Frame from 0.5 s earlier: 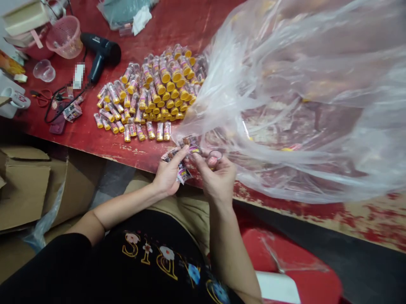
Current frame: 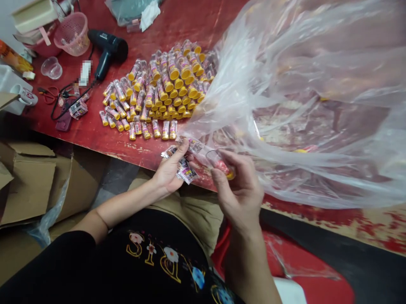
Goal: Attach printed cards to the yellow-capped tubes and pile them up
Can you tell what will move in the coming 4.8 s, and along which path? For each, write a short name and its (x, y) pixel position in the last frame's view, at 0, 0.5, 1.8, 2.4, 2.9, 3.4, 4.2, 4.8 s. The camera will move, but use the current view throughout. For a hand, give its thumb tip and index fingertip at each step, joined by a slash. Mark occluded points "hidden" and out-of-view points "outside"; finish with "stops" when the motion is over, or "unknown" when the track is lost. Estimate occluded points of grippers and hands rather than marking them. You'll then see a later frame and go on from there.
stack of printed cards: (180, 163) (180, 161) (177, 163) (164, 164) (171, 165) (181, 157) (172, 155) (173, 152)
yellow-capped clear tube: (219, 165) (214, 167) (200, 162) (174, 127) (170, 127) stops
yellow-capped clear tube: hidden hidden hidden hidden (332, 86) (288, 114) (214, 160) (218, 172)
left hand: (193, 138)/(187, 149) (205, 149)/(195, 151) (205, 171)/(202, 143) (168, 152)/(169, 145) (179, 150)/(180, 152) (194, 141)/(188, 150) (193, 144)/(178, 158) (195, 138)/(182, 154)
right hand: (213, 168)/(218, 153) (217, 182)/(222, 158) (204, 172)/(214, 164) (184, 134)/(180, 129) (309, 70)/(322, 62) unknown

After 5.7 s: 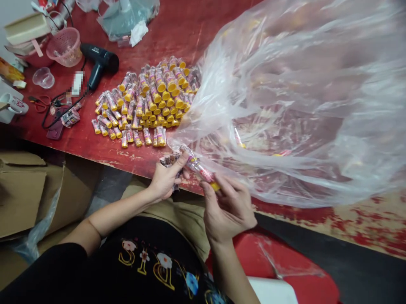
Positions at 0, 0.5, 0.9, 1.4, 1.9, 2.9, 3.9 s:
stack of printed cards: (171, 163) (176, 172) (171, 170) (159, 173) (157, 171) (155, 152) (165, 163)
yellow-capped clear tube: (204, 173) (200, 173) (192, 168) (180, 149) (175, 137) (173, 145) (170, 136)
left hand: (195, 152)/(184, 162) (201, 170)/(192, 180) (194, 167)/(187, 177) (173, 155)/(174, 163) (168, 163)/(167, 159) (172, 139)/(165, 133) (181, 157)/(170, 166)
right hand: (203, 183)/(217, 173) (203, 183)/(211, 174) (197, 177)/(202, 172) (185, 155)/(185, 149) (179, 141)/(178, 138) (179, 152)/(178, 147) unknown

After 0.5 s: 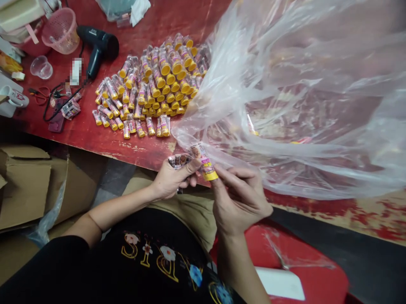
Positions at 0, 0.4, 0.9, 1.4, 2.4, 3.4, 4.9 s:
stack of printed cards: (180, 162) (174, 161) (162, 164) (160, 163) (157, 142) (168, 154) (177, 154)
yellow-capped clear tube: (206, 163) (198, 158) (185, 139) (179, 126) (177, 135) (174, 126) (174, 126)
left hand: (208, 160)/(198, 171) (200, 156)/(192, 168) (176, 145)/(178, 154) (171, 154)/(171, 150) (176, 128)/(169, 122) (186, 146)/(174, 157) (211, 142)/(190, 152)
right hand: (209, 174)/(218, 164) (203, 168)/(209, 162) (190, 144)/(190, 138) (184, 131)/(182, 128) (184, 142)/(182, 136) unknown

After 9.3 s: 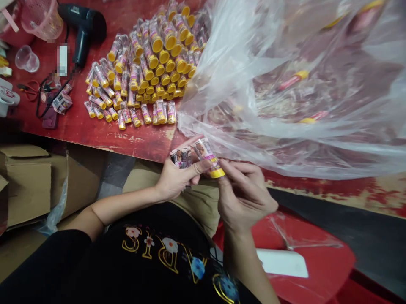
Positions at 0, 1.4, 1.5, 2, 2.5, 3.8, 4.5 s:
stack of printed cards: (183, 158) (159, 153) (166, 150) (165, 146) (173, 144) (180, 150) (176, 146)
yellow-capped clear tube: (210, 159) (168, 108) stops
yellow-capped clear tube: (291, 81) (292, 72) (280, 80) (213, 153) (199, 168) (238, 164) (231, 168)
left hand: (220, 162)/(206, 152) (173, 138)/(172, 136) (179, 133)/(180, 137) (185, 132)/(177, 140) (204, 142)/(194, 139) (209, 133)/(194, 145) (206, 140)/(197, 140)
right hand: (215, 173)/(222, 160) (285, 73)/(293, 75) (285, 69)/(299, 72) (193, 139)/(194, 146) (197, 150)/(193, 153) (249, 163)/(247, 148) (235, 161)/(238, 152)

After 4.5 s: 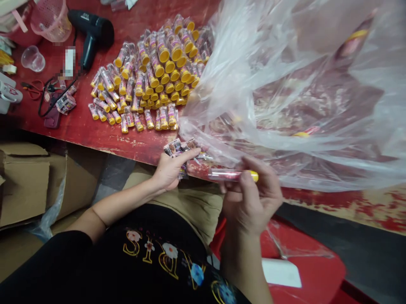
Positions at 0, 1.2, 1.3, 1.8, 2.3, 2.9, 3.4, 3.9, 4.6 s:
stack of printed cards: (179, 152) (175, 155) (174, 155) (180, 161) (174, 161) (159, 162) (167, 153) (182, 155) (177, 149)
yellow-capped clear tube: (233, 176) (210, 172) (206, 167) (208, 162) (199, 162) (171, 112) (167, 114) stops
yellow-capped clear tube: (308, 132) (308, 132) (308, 132) (308, 132) (308, 132) (308, 132) (312, 134) (316, 136) (233, 157)
left hand: (209, 148)/(199, 147) (206, 151)/(197, 141) (205, 151)/(196, 141) (215, 170)/(204, 147) (205, 163)/(199, 142) (164, 149)/(165, 139) (176, 136)/(176, 144) (195, 136)/(190, 148) (202, 138)/(190, 142)
right hand: (236, 169)/(238, 161) (212, 189)/(218, 172) (210, 188)/(212, 177) (213, 178)/(226, 164) (207, 174)/(215, 164) (181, 120)/(177, 114) (286, 122)/(342, 124) (272, 133)/(283, 134) (205, 145)/(209, 150)

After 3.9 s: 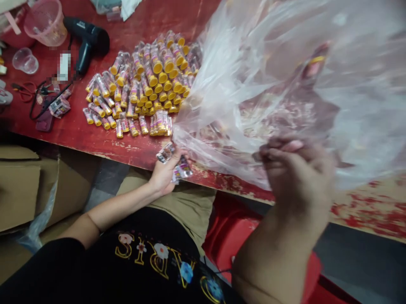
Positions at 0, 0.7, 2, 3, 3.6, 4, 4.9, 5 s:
stack of printed cards: (174, 161) (170, 156) (167, 152) (142, 161) (142, 159) (161, 154) (156, 157) (155, 157)
yellow-capped clear tube: (287, 147) (220, 164) (194, 164) (162, 126) stops
left hand: (185, 145)/(181, 155) (192, 146)/(181, 150) (196, 160)/(186, 147) (154, 148)/(156, 145) (151, 142)/(152, 154) (172, 132)/(173, 146) (175, 138)/(168, 153) (174, 138)/(168, 152)
right hand: (252, 143)/(261, 144) (195, 153)/(198, 157) (194, 181)/(204, 150) (172, 133)/(170, 130) unknown

